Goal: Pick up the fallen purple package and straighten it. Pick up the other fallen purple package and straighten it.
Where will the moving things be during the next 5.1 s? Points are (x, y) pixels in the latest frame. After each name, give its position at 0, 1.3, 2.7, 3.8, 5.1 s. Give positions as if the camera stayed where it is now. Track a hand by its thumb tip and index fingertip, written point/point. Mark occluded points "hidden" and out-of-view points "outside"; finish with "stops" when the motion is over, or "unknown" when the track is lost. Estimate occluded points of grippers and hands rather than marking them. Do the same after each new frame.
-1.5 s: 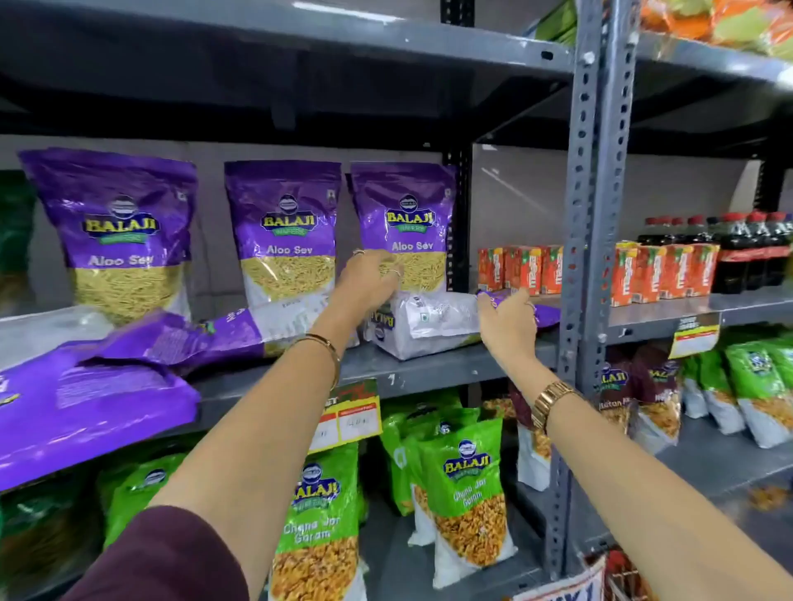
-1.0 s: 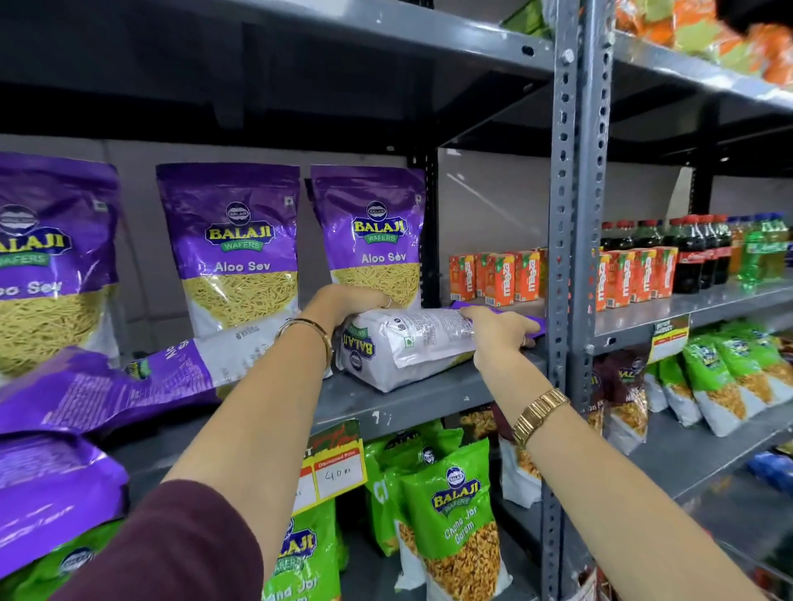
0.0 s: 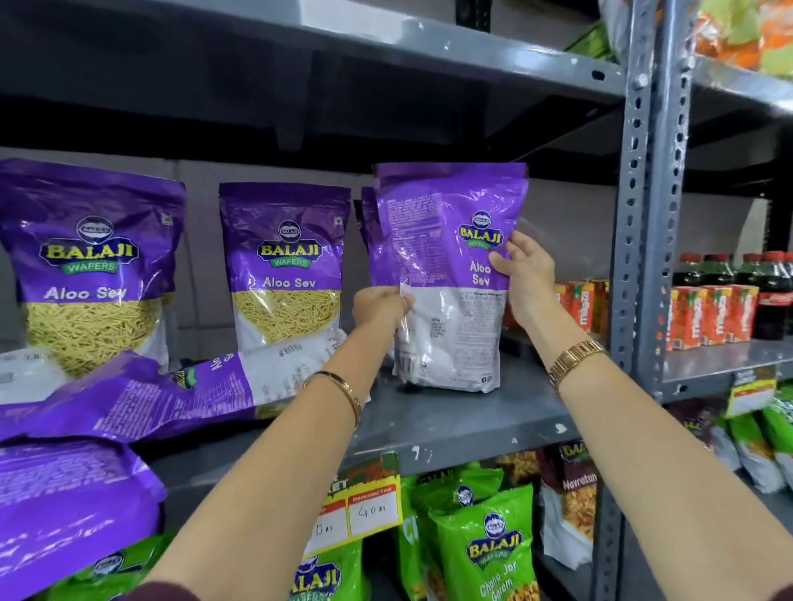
purple Balaji Aloo Sev package: (451, 275) (433, 276) (459, 275) (466, 276) (484, 277)
left hand: (410, 301)/(407, 295) (402, 295)/(416, 312) (418, 310)/(429, 315) (468, 360)/(424, 350) (338, 302)/(310, 277)
right hand: (486, 256)/(497, 234) (475, 327)/(480, 320) (472, 354)/(474, 327) (506, 320)/(485, 327) (475, 311)/(468, 294)

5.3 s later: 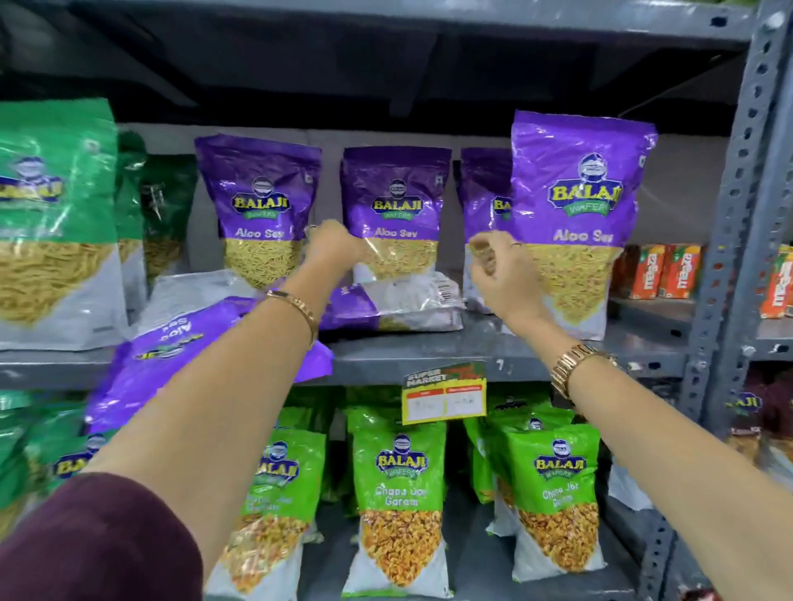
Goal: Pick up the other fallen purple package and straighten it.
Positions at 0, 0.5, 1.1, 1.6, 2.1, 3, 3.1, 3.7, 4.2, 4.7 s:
purple Balaji Aloo Sev package: (365, 305) (355, 304) (382, 284) (369, 223) (389, 231) (390, 231) (390, 228) (390, 225) (397, 230) (398, 232)
left hand: (366, 244)/(331, 237) (307, 288)/(283, 290) (326, 229)/(311, 215) (391, 141)/(388, 121) (410, 155)/(410, 145) (368, 263)/(358, 259) (367, 264)/(356, 256) (356, 240)/(367, 248) (366, 240)/(377, 251) (356, 243)/(369, 249)
right hand: (473, 257)/(471, 242) (429, 263)/(445, 275) (456, 279)/(480, 268) (403, 296)/(405, 298) (406, 281)/(453, 258) (418, 279)/(426, 262) (423, 280)/(426, 263) (373, 265)/(408, 239) (380, 286)/(406, 242) (409, 241)/(408, 245)

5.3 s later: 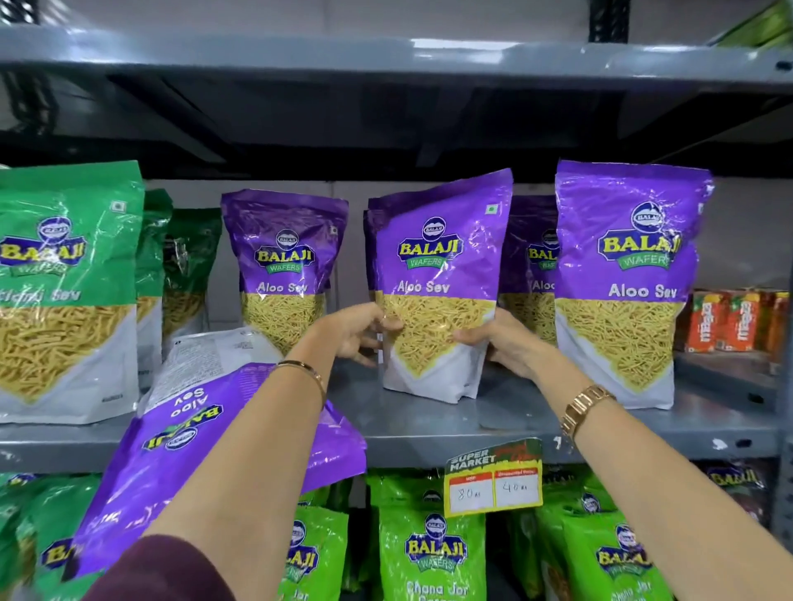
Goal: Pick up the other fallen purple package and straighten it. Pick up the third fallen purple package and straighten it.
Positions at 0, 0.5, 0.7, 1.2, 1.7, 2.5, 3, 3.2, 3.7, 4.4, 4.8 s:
purple Balaji Aloo Sev package: (217, 427) (217, 427) (217, 427) (217, 427) (217, 427) (217, 427) (226, 432) (223, 430) (219, 426) (196, 439) (180, 427)
left hand: (399, 332)/(398, 326) (396, 356)/(378, 319) (398, 357)/(380, 321) (400, 366)/(377, 324) (400, 373)/(374, 326) (265, 348)/(261, 324) (113, 404)/(171, 357) (124, 416)/(175, 366) (204, 347)/(227, 321) (259, 342)/(233, 335) (207, 340)/(202, 343)
right hand: (447, 341)/(445, 317) (455, 333)/(471, 302) (443, 356)/(458, 326) (443, 362)/(450, 343) (451, 365)/(468, 340) (458, 353)/(470, 313) (321, 384)/(303, 352) (339, 387)/(315, 362) (378, 375)/(397, 397) (236, 443)/(273, 485) (295, 414)/(288, 397)

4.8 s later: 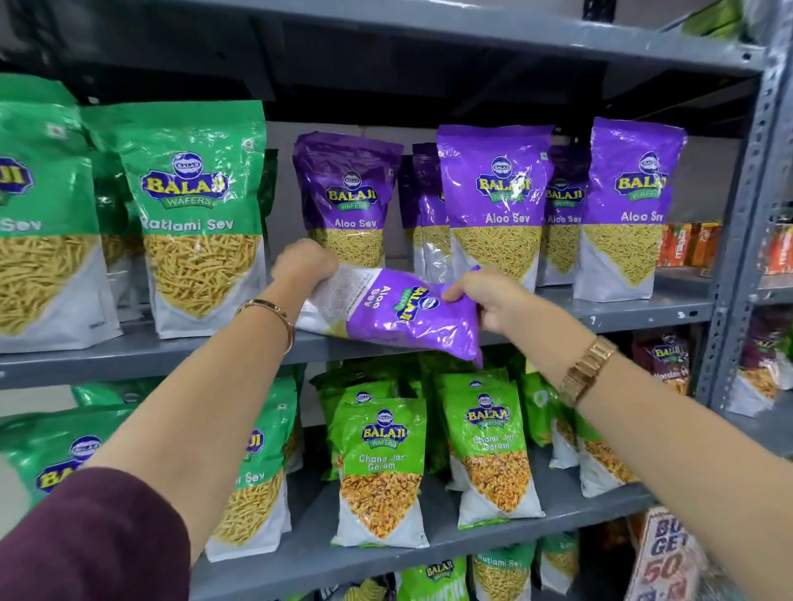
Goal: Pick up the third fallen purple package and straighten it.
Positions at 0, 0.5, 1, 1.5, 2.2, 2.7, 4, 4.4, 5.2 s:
purple Balaji Aloo Sev package: (390, 310) (393, 241) (367, 223) (356, 224) (360, 224) (369, 222) (358, 223) (365, 226) (356, 224)
left hand: (328, 264)/(313, 269) (313, 259)/(310, 270) (361, 294)/(337, 289) (364, 297)/(335, 276) (341, 293)/(328, 276) (341, 285)/(341, 264) (334, 255)/(339, 263) (333, 260)/(329, 260) (347, 278)/(319, 272)
right hand: (447, 303)/(445, 291) (436, 185)/(441, 184) (345, 152)/(335, 140) (379, 148)/(377, 112) (378, 251)/(392, 253) (386, 239)/(383, 248) (351, 287)/(360, 237) (384, 280)/(377, 255) (400, 269)/(391, 257)

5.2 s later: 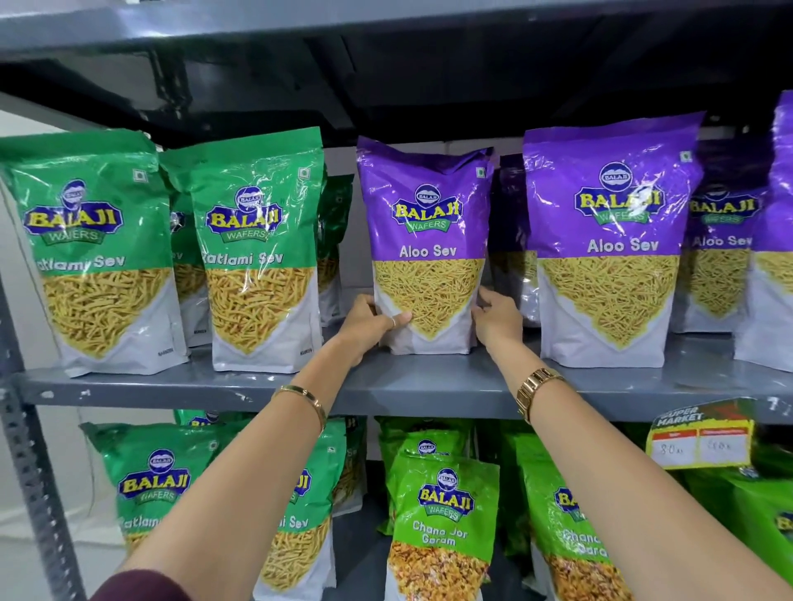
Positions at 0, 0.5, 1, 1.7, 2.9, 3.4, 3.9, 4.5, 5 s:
left hand: (410, 313)/(383, 303) (404, 328)/(372, 296) (402, 336)/(368, 301) (377, 304)/(384, 317) (528, 321)/(517, 281) (547, 295)/(521, 287) (546, 301)/(522, 293) (553, 295)/(523, 279) (723, 299)/(711, 263)
right hand: (475, 303)/(466, 288) (466, 305)/(456, 307) (472, 313)/(466, 317) (479, 289)/(472, 300) (649, 283)/(686, 272) (650, 276)/(637, 279) (643, 280)/(632, 281) (687, 275)/(689, 265) outside

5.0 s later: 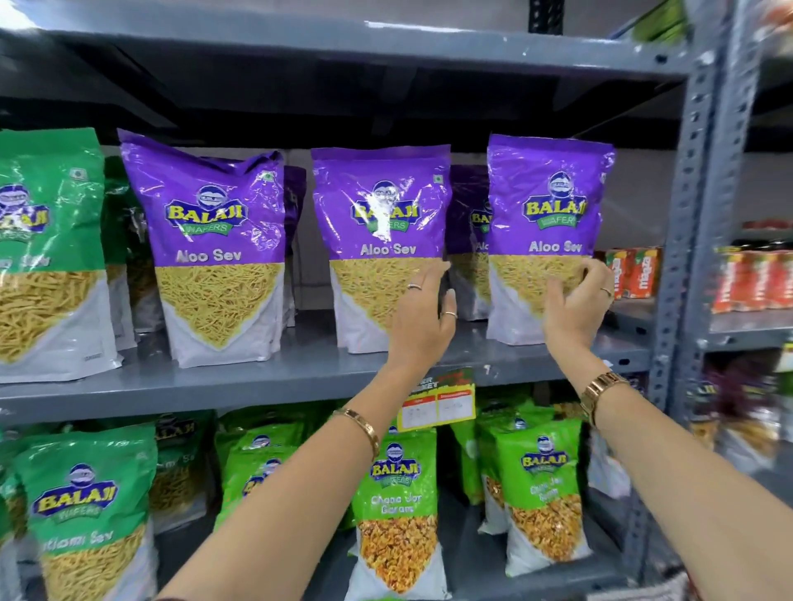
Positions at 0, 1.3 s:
purple Balaji Aloo Sev package: (545, 239) (523, 241)
left hand: (447, 292)/(443, 264) (497, 322)/(479, 295)
right hand: (556, 274)/(580, 264) (549, 295)/(561, 270)

